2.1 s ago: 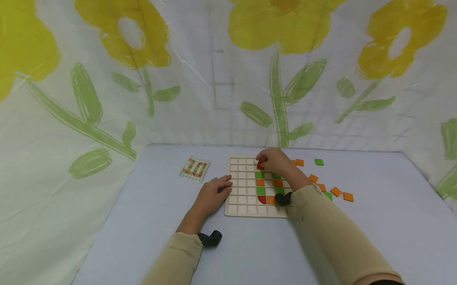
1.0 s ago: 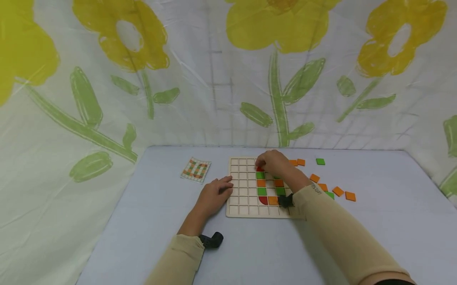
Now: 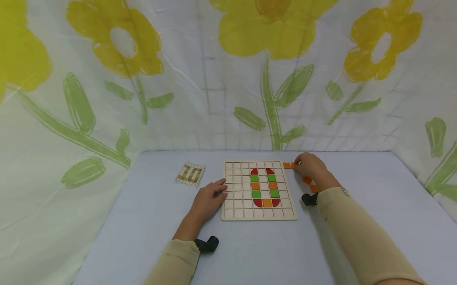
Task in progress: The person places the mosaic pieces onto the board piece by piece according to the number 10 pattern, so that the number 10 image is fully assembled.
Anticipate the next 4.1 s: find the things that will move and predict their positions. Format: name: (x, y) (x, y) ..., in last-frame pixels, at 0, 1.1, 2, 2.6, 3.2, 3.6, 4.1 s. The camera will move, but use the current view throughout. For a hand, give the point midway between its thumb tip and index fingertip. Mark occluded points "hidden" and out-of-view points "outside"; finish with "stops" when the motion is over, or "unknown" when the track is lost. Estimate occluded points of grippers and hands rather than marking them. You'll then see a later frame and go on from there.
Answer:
orange square tile: (294, 165) (264, 171) (265, 171) (265, 171) hidden hidden hidden
orange square tile: (287, 165) (287, 165) (287, 165) (292, 168) (241, 169) (231, 172) (231, 173)
right hand: (292, 166) (259, 171) (290, 168) (290, 169) (239, 170) (229, 173) (254, 163)

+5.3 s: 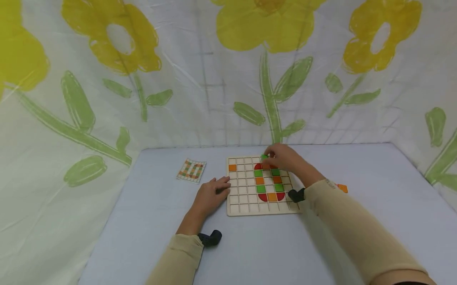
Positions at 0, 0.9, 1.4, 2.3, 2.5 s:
green square tile: (265, 157) (241, 167) stops
orange square tile: (305, 174) (305, 174) (305, 174) (305, 172) (291, 166)
right hand: (261, 159) (237, 165) (295, 160) (302, 173) (290, 168)

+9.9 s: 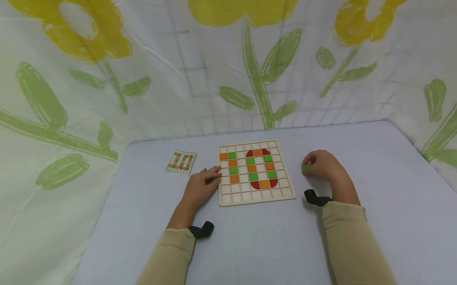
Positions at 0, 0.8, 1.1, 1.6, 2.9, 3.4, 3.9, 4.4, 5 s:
green square tile: (306, 168) (235, 187) stops
orange square tile: (322, 166) (322, 166) (322, 166) (322, 166) (272, 164) (246, 185) stops
orange square tile: (329, 170) (329, 170) (329, 170) (329, 170) (329, 170) (329, 170) (329, 170) (311, 164) (300, 161)
right hand: (301, 169) (233, 186) (232, 188) (263, 168) (268, 164) (241, 186) (244, 191) (308, 168) (297, 163)

